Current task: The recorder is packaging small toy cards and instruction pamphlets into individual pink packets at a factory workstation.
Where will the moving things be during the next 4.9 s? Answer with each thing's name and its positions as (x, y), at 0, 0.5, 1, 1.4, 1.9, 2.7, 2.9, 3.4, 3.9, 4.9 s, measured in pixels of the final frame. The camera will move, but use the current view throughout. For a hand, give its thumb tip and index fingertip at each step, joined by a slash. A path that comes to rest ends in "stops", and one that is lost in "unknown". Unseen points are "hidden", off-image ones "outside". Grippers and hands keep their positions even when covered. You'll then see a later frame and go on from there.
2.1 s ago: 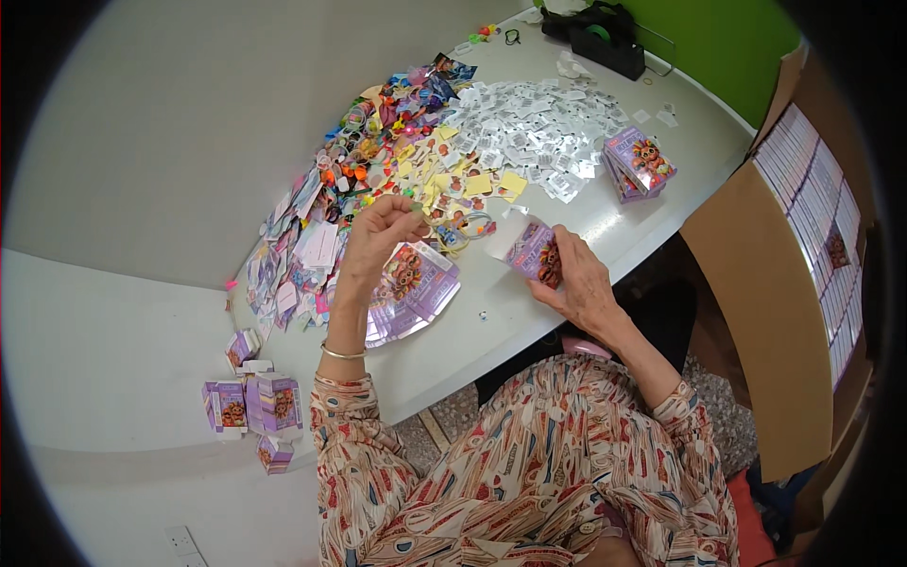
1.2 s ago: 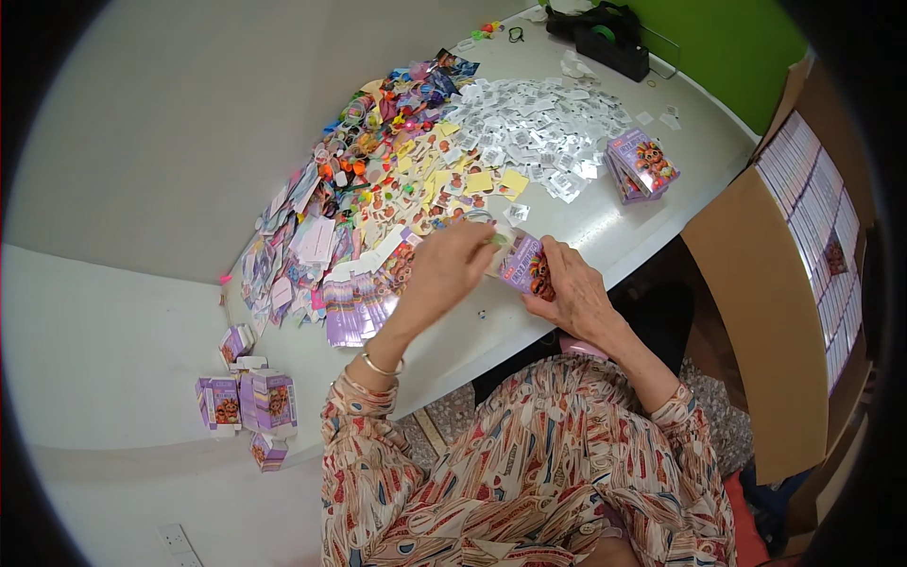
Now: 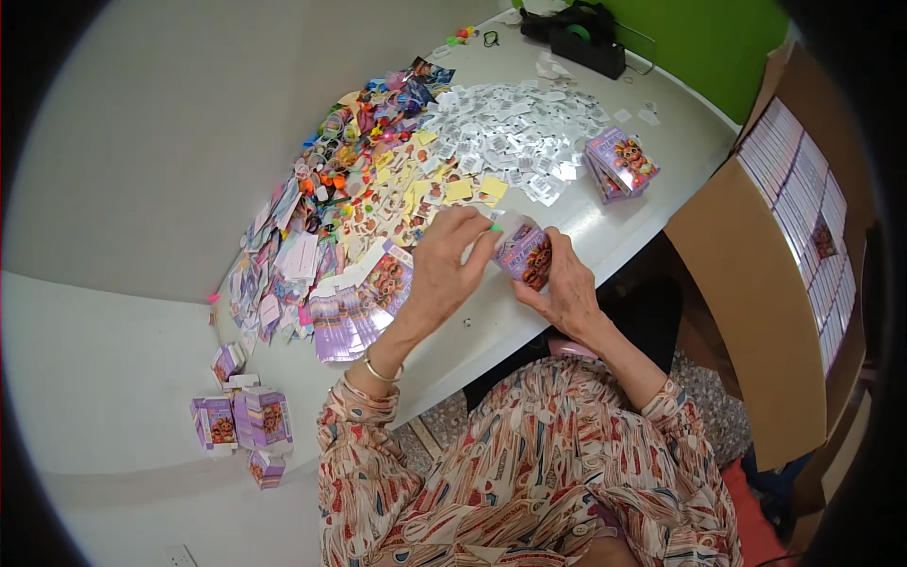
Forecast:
purple cartoon-printed box: (526, 254) (532, 258) (541, 257) (549, 263) (553, 271) (617, 150) (630, 159) stops
purple cartoon-printed box: (391, 278) (391, 278) (391, 278) (391, 278) (391, 278) (408, 277) (412, 281) (463, 269) (529, 249) (539, 297)
left hand: (489, 233)/(487, 220) (503, 247)/(507, 240) (521, 265)/(524, 241) (526, 255)/(525, 237) (529, 288)/(538, 252) (425, 303)/(387, 258) (423, 308)/(399, 268) (442, 257)/(441, 245) (490, 261)/(480, 229) (521, 298)/(520, 242)
right hand: (520, 284)/(547, 229) (525, 289)/(547, 219) (527, 285)/(554, 222) (538, 286)/(556, 224) (532, 294)/(558, 228) (609, 167)/(630, 125) (553, 215)/(581, 165) (456, 312)/(484, 242) (514, 282)/(554, 218) (531, 324)/(528, 291)

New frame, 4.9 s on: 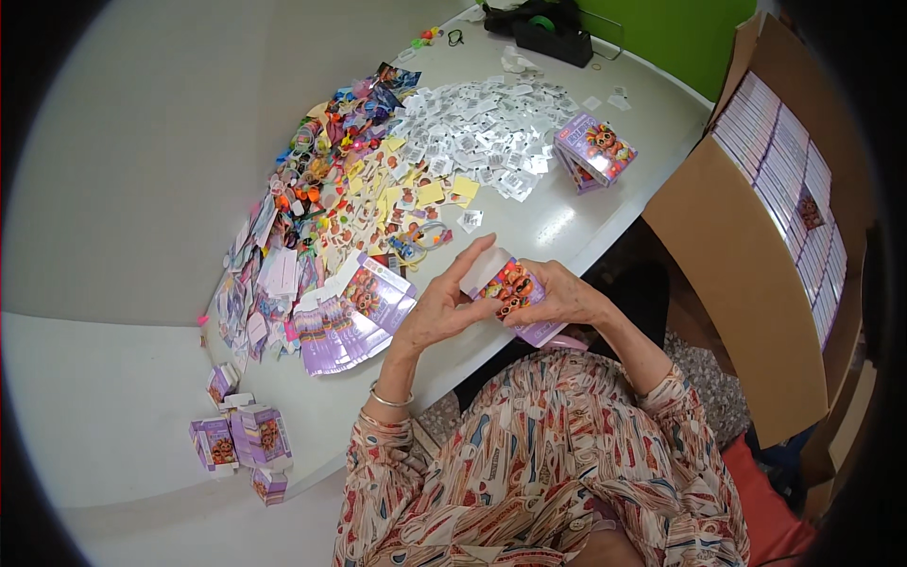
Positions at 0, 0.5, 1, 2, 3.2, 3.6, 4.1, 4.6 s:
purple cartoon-printed box: (514, 295) (527, 296) (525, 302) (550, 261) (542, 245) (541, 242) (521, 242) (535, 241)
yellow-backed sticker: (463, 190) (463, 190) (463, 190) (463, 190) (463, 190) (461, 180) (476, 212) hidden
left hand: (498, 297)/(492, 241) (504, 294)/(504, 251) (488, 284)/(493, 269) (518, 259)/(526, 249) (473, 190)/(474, 187) (462, 183)/(452, 186) (473, 213)/(473, 199) (417, 233)/(409, 225)
right hand: (510, 323)/(505, 289) (513, 322)/(507, 288) (515, 330)/(516, 294) (535, 309)/(542, 224) (553, 276)/(566, 230) (551, 272)/(568, 235) (528, 273)/(549, 238) (536, 271)/(556, 231)

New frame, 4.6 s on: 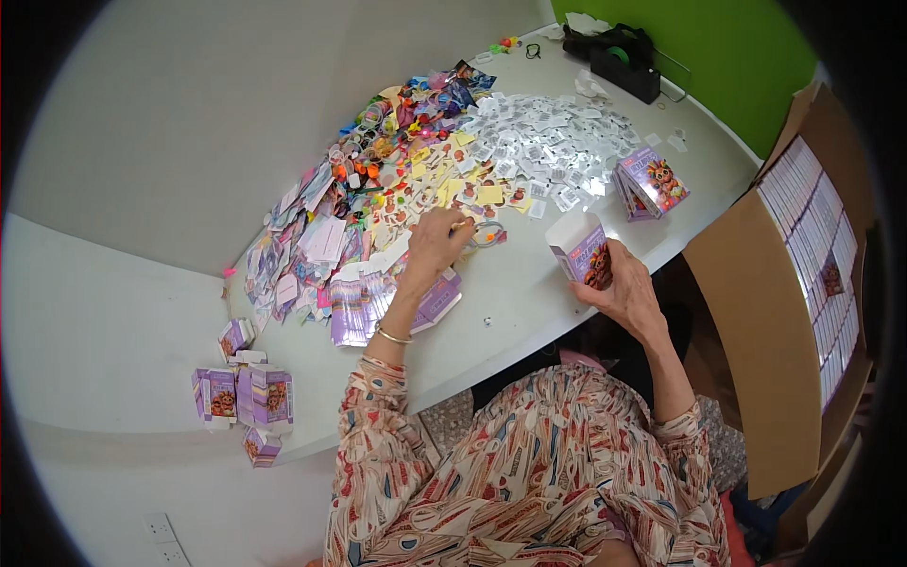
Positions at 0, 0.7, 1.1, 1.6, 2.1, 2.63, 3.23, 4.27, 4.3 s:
purple cartoon-printed box: (585, 257) (576, 260) (553, 263) (561, 271) (574, 259) (567, 268) stops
blue hair tie with orange charm: (486, 234) (475, 224) (514, 215) (548, 238) hidden hidden hidden hidden hidden
left hand: (473, 228)/(466, 219) (454, 222)/(458, 215) (486, 207)/(497, 198) (525, 248)/(537, 230) (536, 259)/(529, 233) (547, 292)/(522, 246) (440, 251)/(439, 235) (321, 230)/(320, 229) (321, 229)/(320, 228)
right hand: (579, 285)/(603, 252) (572, 291)/(597, 250) (551, 296)/(579, 263) (555, 303)/(585, 272) (556, 284)/(598, 226) (552, 300)/(599, 233) (548, 303)/(593, 236) stops

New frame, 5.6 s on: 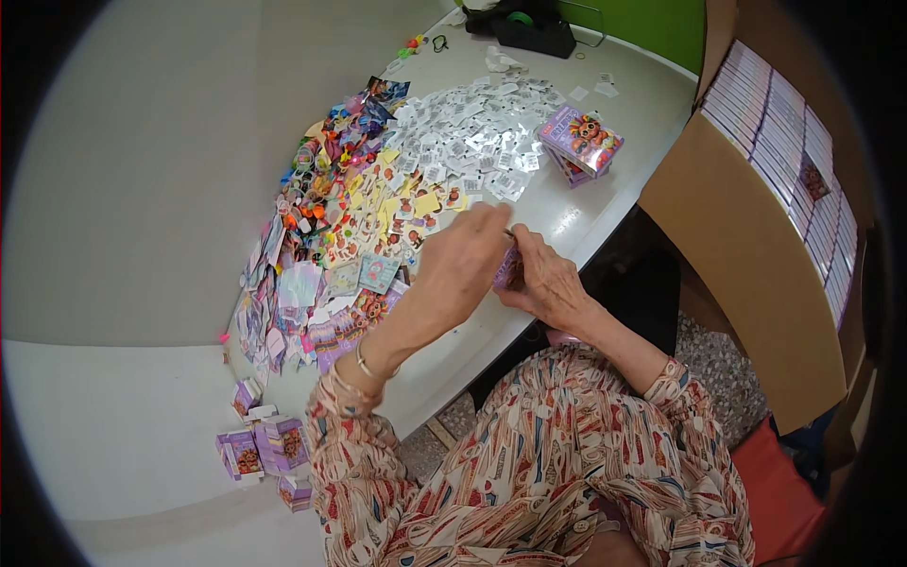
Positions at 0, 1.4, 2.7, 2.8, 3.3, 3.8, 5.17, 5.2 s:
purple cartoon-printed box: (507, 265) (512, 260) (531, 277) (535, 276) (529, 270) (534, 265) (540, 217) (540, 217)
pink and white illustrated card: hidden hidden (530, 303) (535, 317) (535, 270) (538, 259) (567, 219) (568, 220)
left hand: (500, 246)/(503, 226) (489, 247)/(487, 244) (505, 351)/(517, 338) (511, 363)/(519, 356) (523, 308)/(534, 295) (517, 299)/(527, 288) (528, 282)/(546, 267) (531, 281)/(548, 265)
right hand: (506, 293)/(516, 225) (509, 293)/(520, 222) (521, 295)/(555, 246) (529, 282)/(556, 234) (517, 284)/(560, 245) (521, 281)/(558, 239) (525, 231)/(580, 193) (525, 232)/(580, 192)

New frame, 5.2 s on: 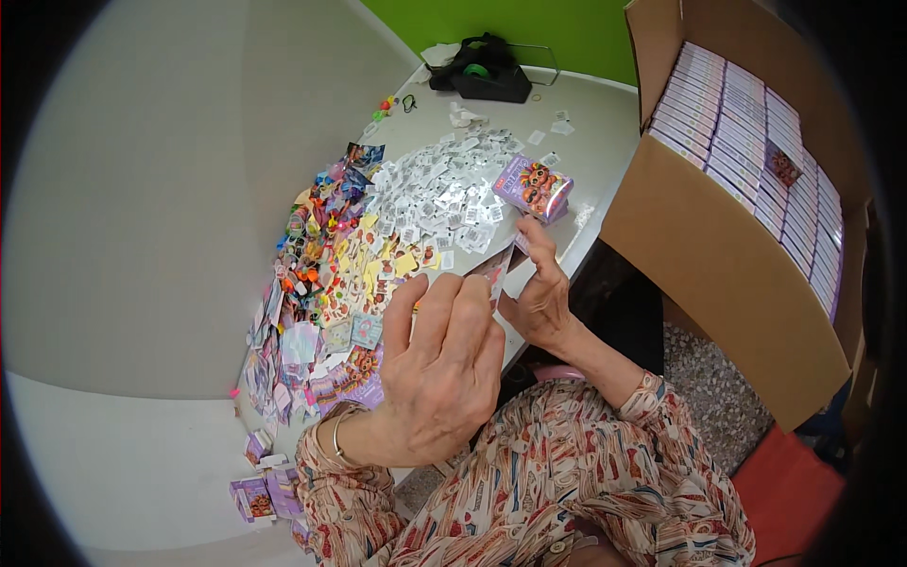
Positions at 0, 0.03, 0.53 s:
pink and white illustrated card: (496, 276) (497, 277) (517, 272)
right hand: (488, 282)/(525, 243) (488, 283)/(525, 242) (497, 273)/(541, 233)

